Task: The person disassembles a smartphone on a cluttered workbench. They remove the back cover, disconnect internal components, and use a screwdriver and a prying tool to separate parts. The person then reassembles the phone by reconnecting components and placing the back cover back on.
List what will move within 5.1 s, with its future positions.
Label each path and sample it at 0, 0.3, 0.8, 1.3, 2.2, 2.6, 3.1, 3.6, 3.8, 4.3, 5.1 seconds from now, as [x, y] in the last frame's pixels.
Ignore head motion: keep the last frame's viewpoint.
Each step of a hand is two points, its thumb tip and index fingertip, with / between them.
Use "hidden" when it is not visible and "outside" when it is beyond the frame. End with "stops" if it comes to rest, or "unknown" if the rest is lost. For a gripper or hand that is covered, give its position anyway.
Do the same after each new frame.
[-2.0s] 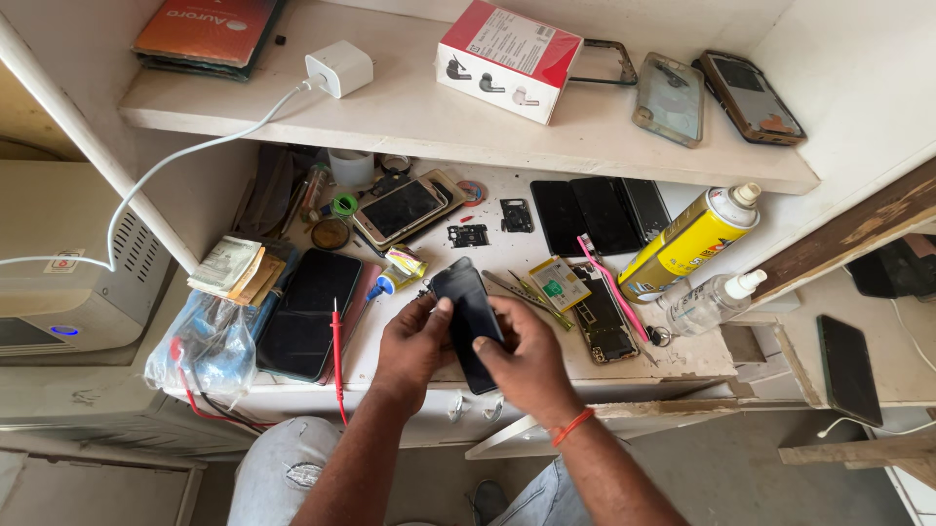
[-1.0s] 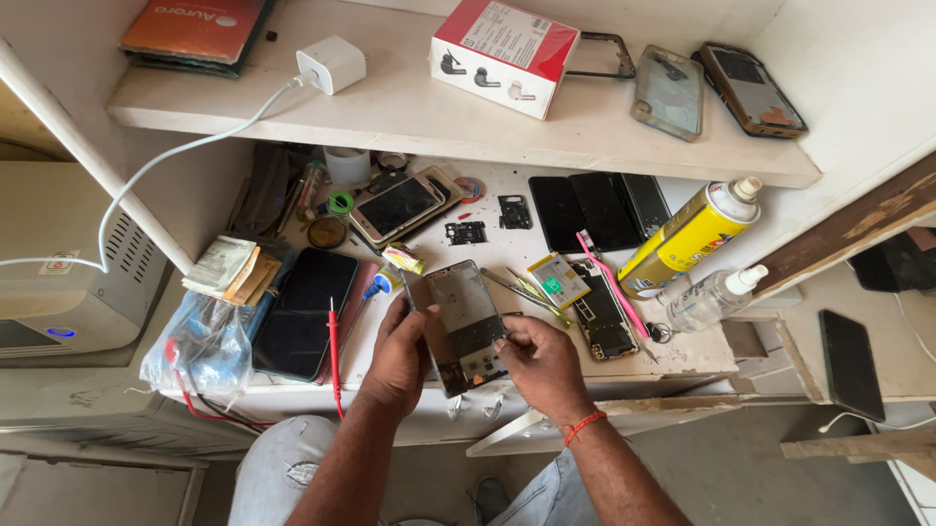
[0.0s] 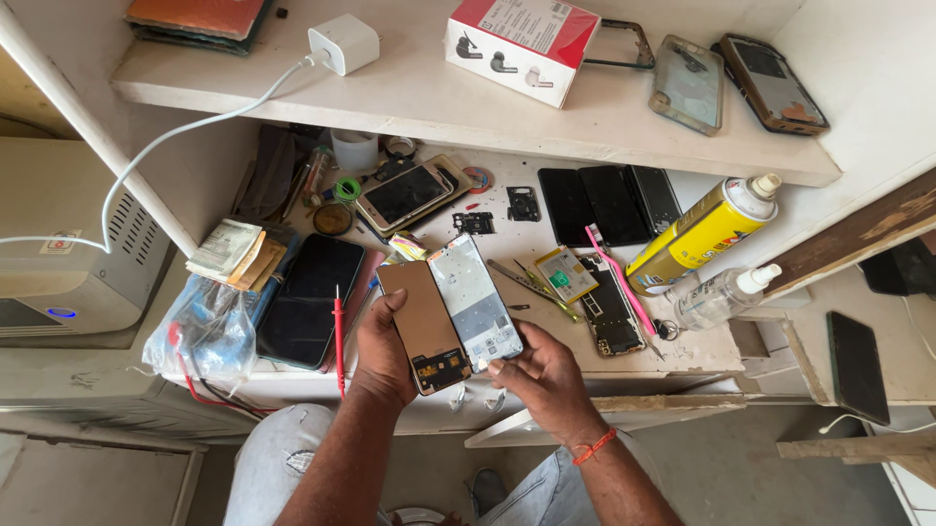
smartphone chassis with circuit boards: [475, 302] [480, 323] [495, 349] [488, 329] [432, 337] [405, 358] [393, 351] [408, 351] [414, 347] [419, 344] [425, 345]
phone screen panel with copper back: [424, 327] [426, 346] [441, 374] [437, 353] [390, 362] [417, 356] [430, 361] [443, 355] [449, 349] stops
left hand: [398, 292]/[432, 288] [400, 313]/[436, 310] [413, 340]/[449, 330] [383, 306]/[439, 300] [354, 315]/[408, 313] [389, 339]/[392, 317] [394, 358]/[383, 314] [402, 367]/[397, 325] [402, 398]/[405, 329] [406, 396]/[410, 326] [417, 394]/[422, 330]
right hand: [495, 363]/[492, 330] [498, 391]/[491, 371] [515, 416]/[507, 391] [506, 399]/[500, 375] [403, 405]/[421, 360] [415, 366]/[416, 368] [442, 374]/[431, 358] [456, 364]/[441, 350] [460, 358]/[446, 346] [466, 353]/[449, 342] [470, 356]/[455, 343]

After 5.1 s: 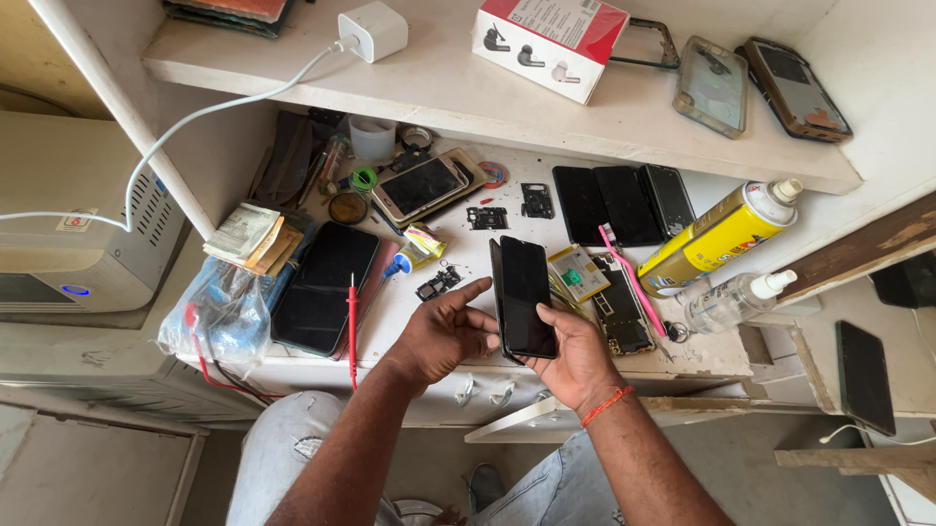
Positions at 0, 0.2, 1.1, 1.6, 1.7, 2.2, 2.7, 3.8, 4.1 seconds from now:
smartphone chassis with circuit boards: [497, 297] [505, 299] [506, 306] [517, 309] [511, 308] [515, 289] [512, 300] [491, 302] [493, 302]
left hand: [493, 344]/[490, 284] [501, 349]/[496, 288] [507, 352]/[500, 298] [503, 321]/[494, 312] [498, 320]/[488, 311] [498, 307]/[503, 297] [497, 297]/[492, 298] [482, 295]/[484, 295] [482, 294]/[484, 297]
right hand: [546, 306]/[526, 296] [551, 308]/[534, 301] [553, 315]/[540, 307] [520, 329]/[520, 300] [513, 331]/[526, 289] [503, 339]/[520, 283] [571, 282]/[505, 290] [550, 338]/[545, 328] [549, 339]/[547, 333]

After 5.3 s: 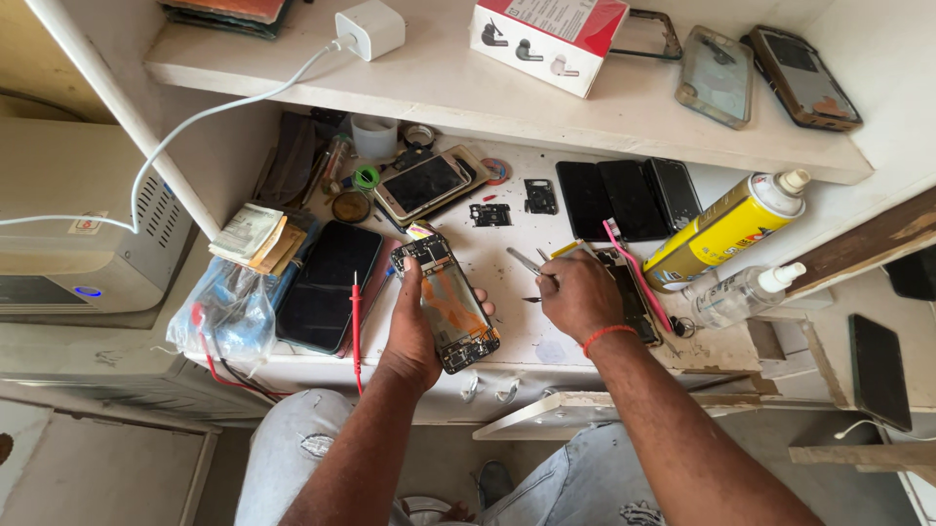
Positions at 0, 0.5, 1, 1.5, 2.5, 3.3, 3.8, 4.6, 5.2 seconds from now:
metal tweezers: [535, 269] [595, 224] [558, 345] [543, 355] [537, 357] [532, 372] [522, 358] stops
left hand: [407, 258]/[459, 271] [409, 263]/[459, 273] [422, 270]/[452, 277] [418, 272]/[450, 277] [429, 277]/[446, 279] [454, 295]/[452, 286] stops
right hand: [543, 282]/[544, 280] [584, 240]/[588, 233] [555, 350]/[568, 335] [536, 359]/[548, 345] [530, 362]/[543, 348] [527, 375]/[540, 363] stops

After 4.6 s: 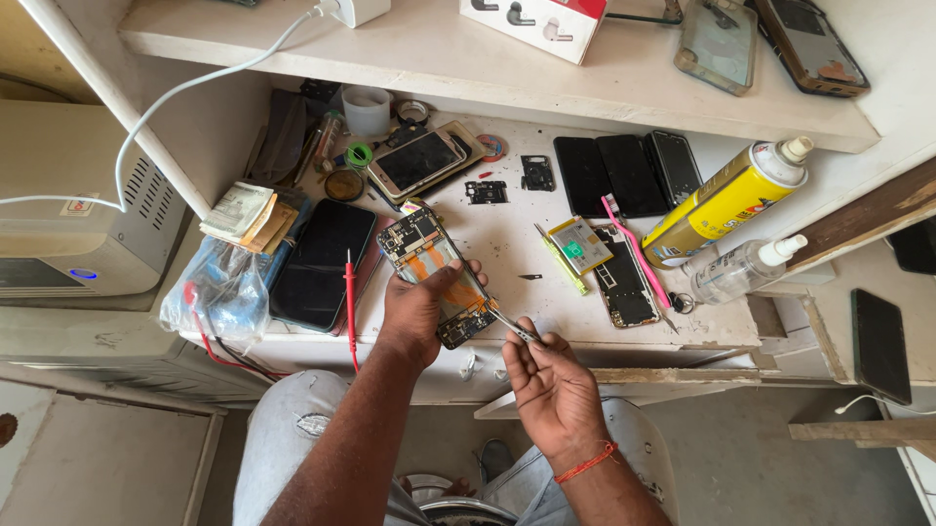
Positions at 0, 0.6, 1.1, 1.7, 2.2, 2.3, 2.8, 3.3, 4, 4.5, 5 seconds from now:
metal tweezers: [528, 335] [529, 337] [534, 344] [549, 349] [549, 342] [550, 340] [531, 328] [533, 327] [546, 327] [505, 318] [501, 312]
left hand: [457, 264]/[458, 255] [455, 266]/[455, 256] [458, 265]/[458, 256] [459, 260]/[458, 251] [460, 259]/[460, 247] [459, 258]/[460, 248] [457, 258]/[460, 250] [378, 240]/[455, 238] stops
right hand: [538, 348]/[547, 338] [538, 346]/[545, 337] [527, 347]/[538, 338] [529, 350]/[544, 339] [541, 343]/[553, 330] [543, 342]/[553, 329] [547, 339]/[553, 330] [552, 334]/[552, 328] [515, 339]/[510, 325] [440, 356]/[491, 297] [447, 354]/[492, 314]

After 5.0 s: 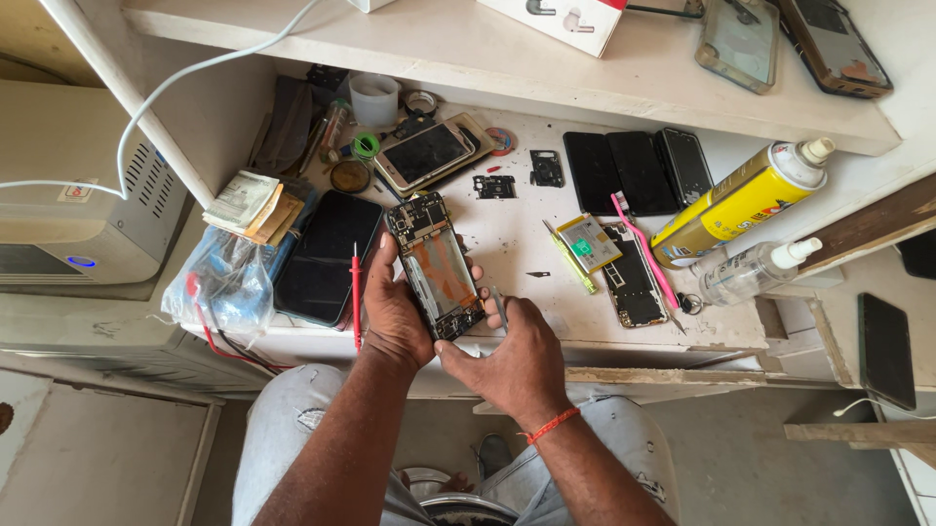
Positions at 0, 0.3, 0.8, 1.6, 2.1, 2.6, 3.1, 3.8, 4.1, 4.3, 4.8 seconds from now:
smartphone chassis with circuit boards: [436, 267] [435, 267] [430, 269] [420, 275] stops
metal tweezers: [500, 308] [511, 306] [506, 311] [558, 313] [551, 340] [545, 336] [549, 328] [534, 328] [537, 324] [549, 331] [542, 340]
left hand: [381, 233]/[454, 235] [377, 235]/[449, 235] [364, 236]/[431, 221] [359, 239]/[429, 232] [364, 236]/[432, 235] [370, 236]/[435, 238] [373, 237]/[434, 235] [359, 240]/[428, 236] stops
right hand: [446, 350]/[491, 311] [452, 350]/[501, 307] [444, 352]/[496, 306] [595, 310]/[556, 307] [553, 338]/[539, 323] [545, 336]/[533, 319] [555, 327]/[538, 316] [559, 332]/[534, 320] [561, 323]/[537, 322] [566, 327]/[541, 319] [545, 339]/[529, 324]

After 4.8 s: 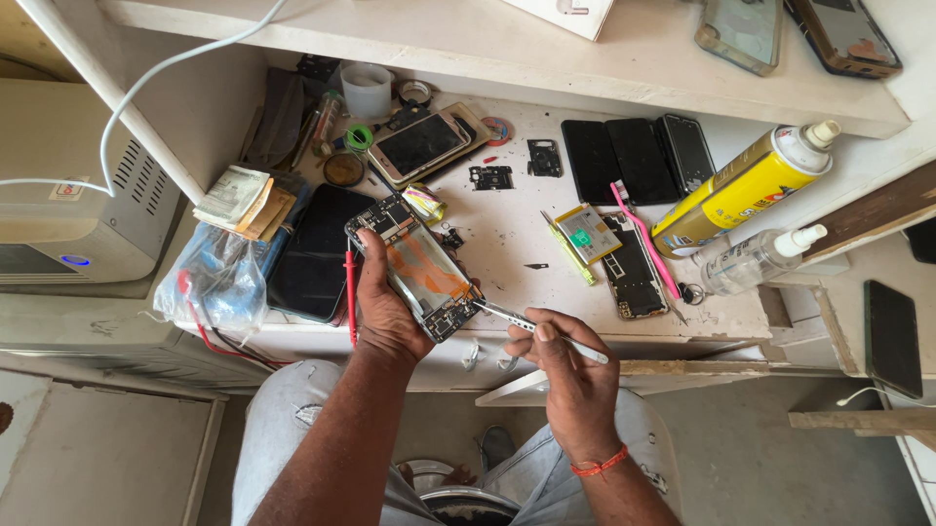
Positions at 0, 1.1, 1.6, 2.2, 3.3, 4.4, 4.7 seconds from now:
smartphone chassis with circuit boards: [414, 267] [417, 268] [416, 271] [415, 269] [422, 264] [460, 273] [439, 272]
phone screen panel with copper back: hidden hidden hidden hidden hidden [484, 251] [451, 272]
metal tweezers: [541, 332] [541, 328] [541, 325] [536, 325] [568, 226] [513, 257] [513, 257]
left hand: [356, 232]/[426, 228] [367, 234]/[433, 232] [365, 237]/[428, 232] [360, 236]/[427, 231] [370, 226]/[436, 226] [434, 235]/[430, 226] [444, 257]/[440, 236]
right hand: [544, 331]/[528, 316] [539, 327]/[525, 310] [547, 324]/[530, 311] [556, 328]/[533, 315] [548, 279]/[557, 237] [489, 284]/[482, 284] [455, 319]/[456, 302]

